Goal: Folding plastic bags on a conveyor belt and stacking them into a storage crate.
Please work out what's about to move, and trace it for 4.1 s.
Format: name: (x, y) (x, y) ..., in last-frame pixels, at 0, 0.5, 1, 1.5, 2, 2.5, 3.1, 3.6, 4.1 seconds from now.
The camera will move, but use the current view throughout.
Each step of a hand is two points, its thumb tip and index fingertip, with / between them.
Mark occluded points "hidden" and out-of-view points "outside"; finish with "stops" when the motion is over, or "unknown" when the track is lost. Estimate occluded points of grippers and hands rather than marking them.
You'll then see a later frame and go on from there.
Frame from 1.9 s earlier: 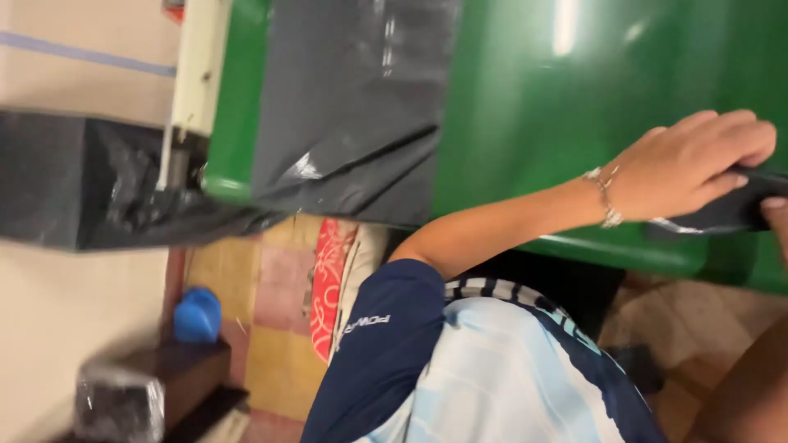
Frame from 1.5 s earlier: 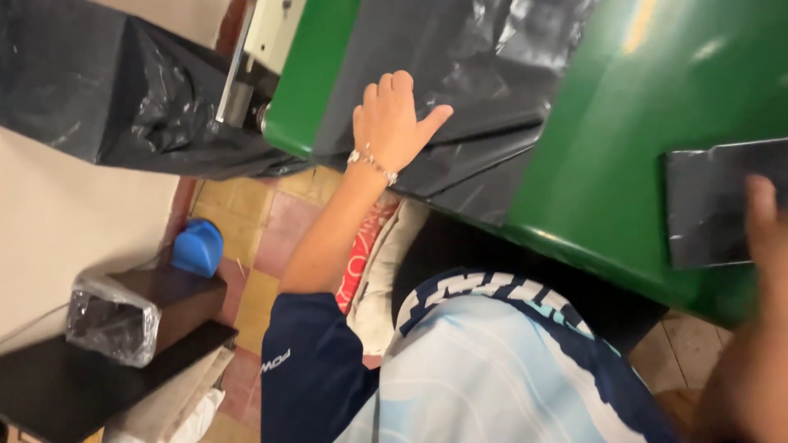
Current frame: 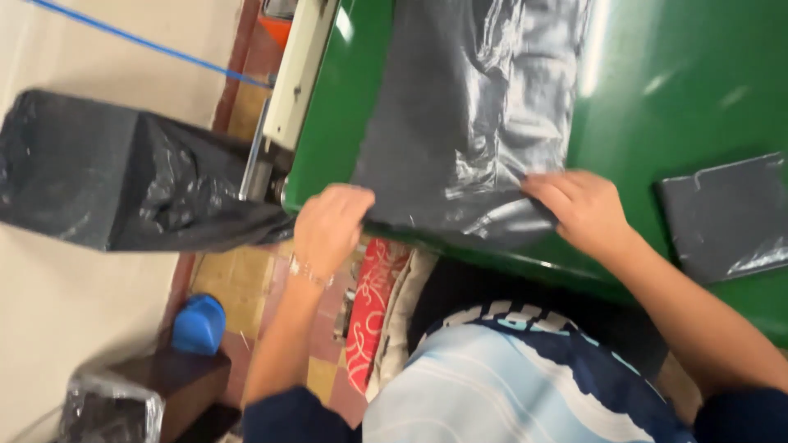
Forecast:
black plastic bag: (470, 117) (509, 110) (505, 82) (503, 69) (503, 93) (504, 96) (507, 134) (491, 137) (552, 147)
left hand: (357, 215)/(373, 197) (420, 62)/(416, 62) (424, 21)/outside (410, 161)/(419, 169) (520, 141)/(522, 82) (418, 49)/(453, 67) (478, 142)/(464, 92) (439, 201)/(430, 164) (482, 89)/(493, 130)
right hand: (547, 192)/(527, 190) (611, 111)/(610, 99) (589, 12)/outside (592, 158)/(582, 157) (545, 46)/outside (560, 27)/outside (517, 164)/(520, 112) (499, 149)/(509, 96) (538, 183)/(526, 185)

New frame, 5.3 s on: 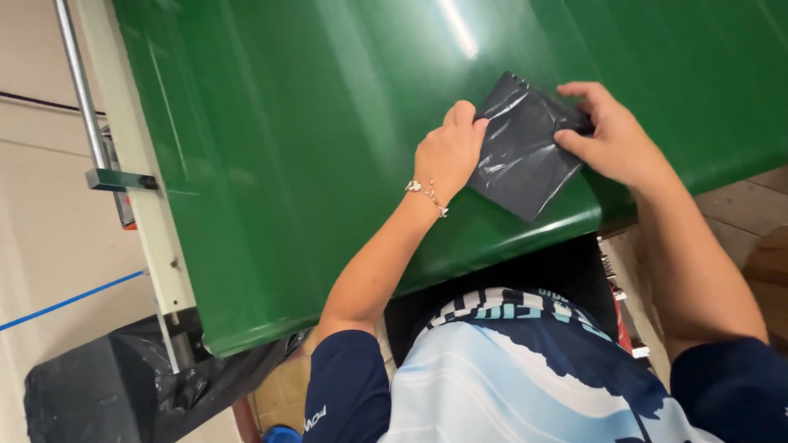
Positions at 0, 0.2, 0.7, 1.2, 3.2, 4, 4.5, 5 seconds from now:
black plastic bag: (523, 148) (529, 148) (495, 177) hidden outside outside hidden hidden
left hand: (484, 123)/(464, 125) (500, 119)/(473, 120) (430, 179)/(419, 155) (156, 187)/(110, 189) (455, 231)/(457, 220) (497, 246)/(505, 236) (523, 253)/(525, 246) (439, 238)/(432, 223)
right hand: (560, 134)/(560, 89) (564, 138)/(568, 97) (531, 148)/(518, 120) unknown

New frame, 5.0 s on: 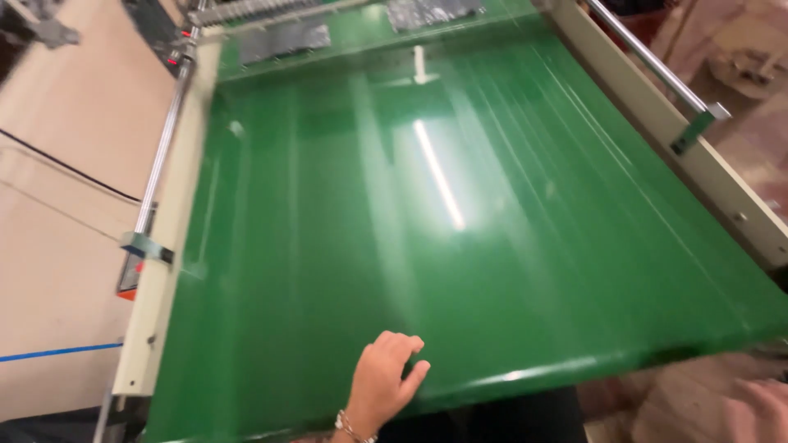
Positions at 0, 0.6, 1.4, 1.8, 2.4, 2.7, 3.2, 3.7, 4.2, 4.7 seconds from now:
left hand: (424, 364)/(420, 349) (395, 377)/(393, 370) (395, 374)/(392, 368) (397, 374)/(393, 367) (395, 374)/(392, 369) (395, 373)/(391, 368) (395, 372)/(391, 367) (397, 386)/(393, 379) (439, 395)/(435, 389) (458, 390)/(459, 376)
right hand: (722, 367)/(730, 350) (494, 317)/(495, 307) (486, 324)/(490, 313) (484, 326)/(490, 314) (484, 329)/(490, 316) (483, 327)/(488, 316) (483, 327)/(488, 316) (501, 360)/(496, 337) (556, 400)/(550, 386) (628, 320)/(628, 293)

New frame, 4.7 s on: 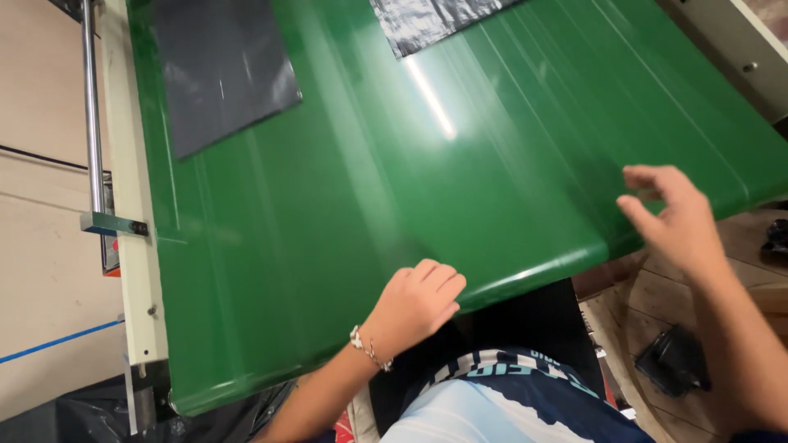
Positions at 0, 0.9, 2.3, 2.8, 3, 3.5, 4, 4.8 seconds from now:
black plastic bag: (437, 18) (530, 152) (538, 167) (499, 138) (498, 140) (487, 136) (503, 164) (509, 177)
left hand: (453, 303)/(452, 290) (485, 197)/(463, 151) (487, 285)/(474, 284) (407, 91)/(394, 87) (406, 90)/(398, 104) (461, 164)/(457, 146) (421, 220)/(408, 163) (472, 220)/(442, 164)
right hand: (624, 202)/(625, 173) (646, 190)/(699, 168) (680, 250)/(669, 214) (539, 60)/(538, 57) (536, 55)/(541, 36) (524, 59)/(520, 43) (596, 159)/(578, 157) (546, 160)/(567, 111)

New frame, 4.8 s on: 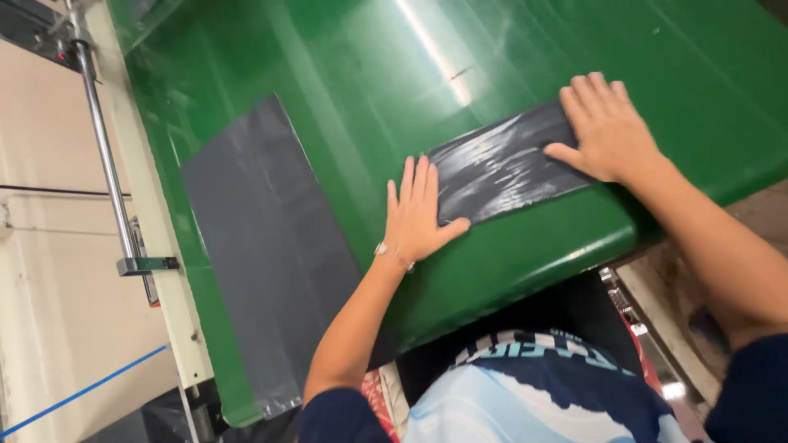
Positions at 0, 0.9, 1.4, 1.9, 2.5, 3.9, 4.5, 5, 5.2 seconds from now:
black plastic bag: (511, 166) (558, 158) (550, 150) stops
black plastic bag: (273, 252) (273, 252) (273, 252) (310, 288) (311, 273) (328, 200) (330, 229) (321, 230) (340, 234)
left hand: (470, 226)/(433, 168) (505, 140)/(505, 149) (454, 241)/(430, 221) (341, 381)/(311, 343) (270, 393)/(268, 380) (252, 222)/(245, 220) (246, 276)/(240, 272) (288, 311)/(285, 318) (326, 315)/(318, 320)
right hand: (547, 148)/(566, 88) (575, 175)/(564, 173) (556, 236)/(554, 212) (391, 357)/(335, 328) (347, 303)/(340, 300) (294, 142)/(295, 129) (355, 224)/(350, 232) (331, 291)/(300, 280) (339, 312)/(324, 305)

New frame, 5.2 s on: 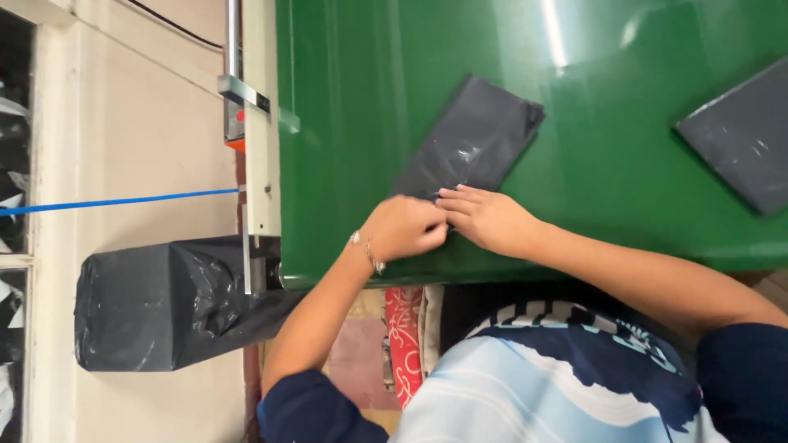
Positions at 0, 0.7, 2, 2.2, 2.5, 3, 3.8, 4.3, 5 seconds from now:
black plastic bag: (468, 148) (479, 141) outside outside outside outside outside hidden hidden
left hand: (446, 222)/(432, 225) (451, 127)/(438, 120) outside outside outside outside outside outside outside
right hand: (456, 225)/(443, 212) (495, 162)/(493, 158) outside outside outside outside outside outside outside

